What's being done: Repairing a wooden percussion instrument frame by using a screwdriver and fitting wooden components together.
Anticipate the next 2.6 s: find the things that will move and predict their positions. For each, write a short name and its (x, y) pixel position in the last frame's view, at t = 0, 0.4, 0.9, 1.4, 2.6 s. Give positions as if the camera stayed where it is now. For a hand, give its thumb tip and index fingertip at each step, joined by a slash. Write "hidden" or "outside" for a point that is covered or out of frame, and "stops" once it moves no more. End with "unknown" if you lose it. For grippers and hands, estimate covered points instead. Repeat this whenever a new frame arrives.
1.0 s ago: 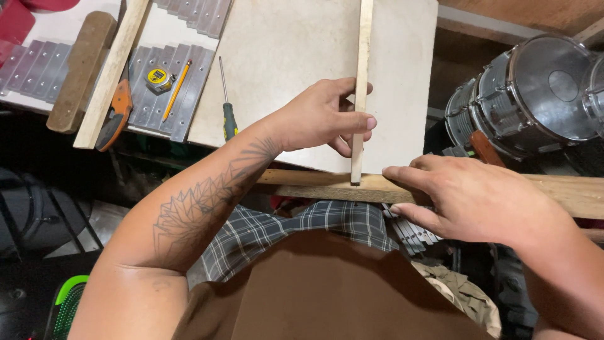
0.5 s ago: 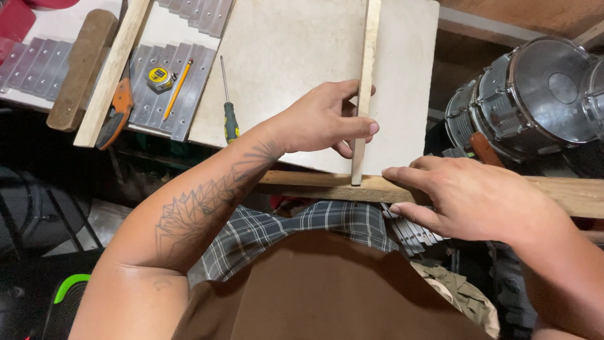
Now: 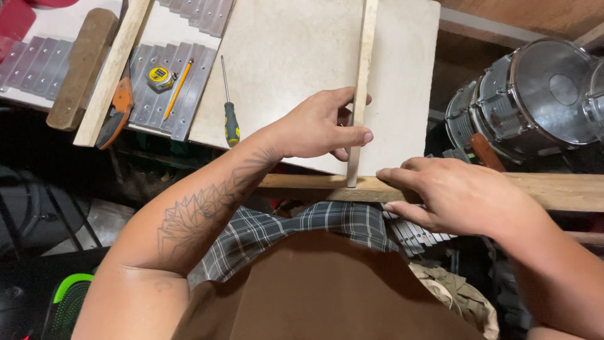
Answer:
thin pale wooden strip: (363, 74) (356, 77) (351, 80) (340, 79) (335, 68)
long brown wooden beam with rounded ends: (377, 190) (375, 189) (375, 186) (372, 178) (373, 149)
left hand: (371, 135)/(374, 111) (365, 138)/(361, 124) (362, 144)/(362, 128) (355, 139)/(350, 123) (349, 89)/(367, 109)
right hand: (388, 208)/(381, 175) (382, 206)/(376, 176) (385, 202)/(388, 184) (380, 191)/(381, 174) (365, 155)/(371, 138)

